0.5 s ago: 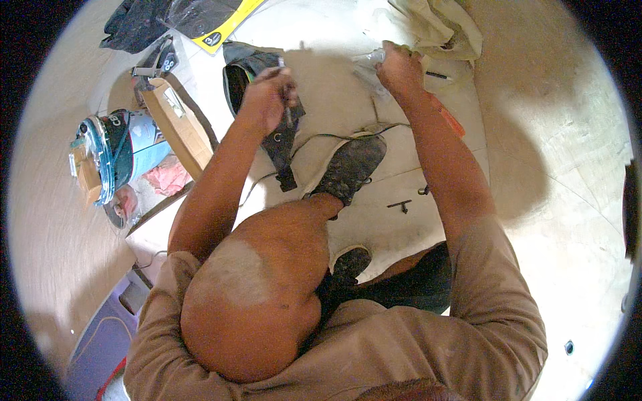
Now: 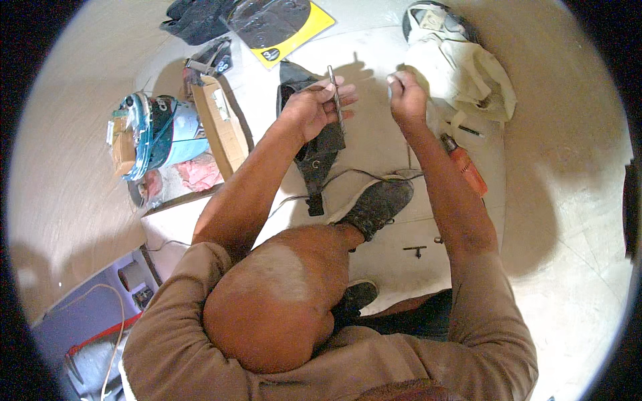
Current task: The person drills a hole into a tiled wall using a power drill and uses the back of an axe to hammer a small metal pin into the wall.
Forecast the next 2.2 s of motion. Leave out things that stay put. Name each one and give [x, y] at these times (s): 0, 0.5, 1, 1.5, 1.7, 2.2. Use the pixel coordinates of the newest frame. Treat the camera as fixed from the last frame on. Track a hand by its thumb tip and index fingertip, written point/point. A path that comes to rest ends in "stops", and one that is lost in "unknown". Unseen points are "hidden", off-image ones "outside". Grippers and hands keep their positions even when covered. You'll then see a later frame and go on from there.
long metal drill bit: [336, 100] [328, 92] [321, 115] [360, 159] [333, 128] [274, 117]
small translucent plastic tube: [390, 90] [333, 90] [394, 103] [394, 103] [394, 103] hidden
black zippered waist pouch: [311, 132] [311, 132] [311, 132] [311, 132] [307, 125] [296, 131]
left hand: [334, 85]/[342, 83] [322, 74]/[335, 75] [321, 103]/[323, 102] [361, 147]/[365, 144] [336, 126]/[333, 123] [289, 120]/[286, 121]
right hand: [388, 82]/[389, 79] [334, 75]/[330, 69] [429, 120]/[439, 117] [455, 202]/[463, 200] [459, 199]/[470, 196] [309, 123]/[302, 115]

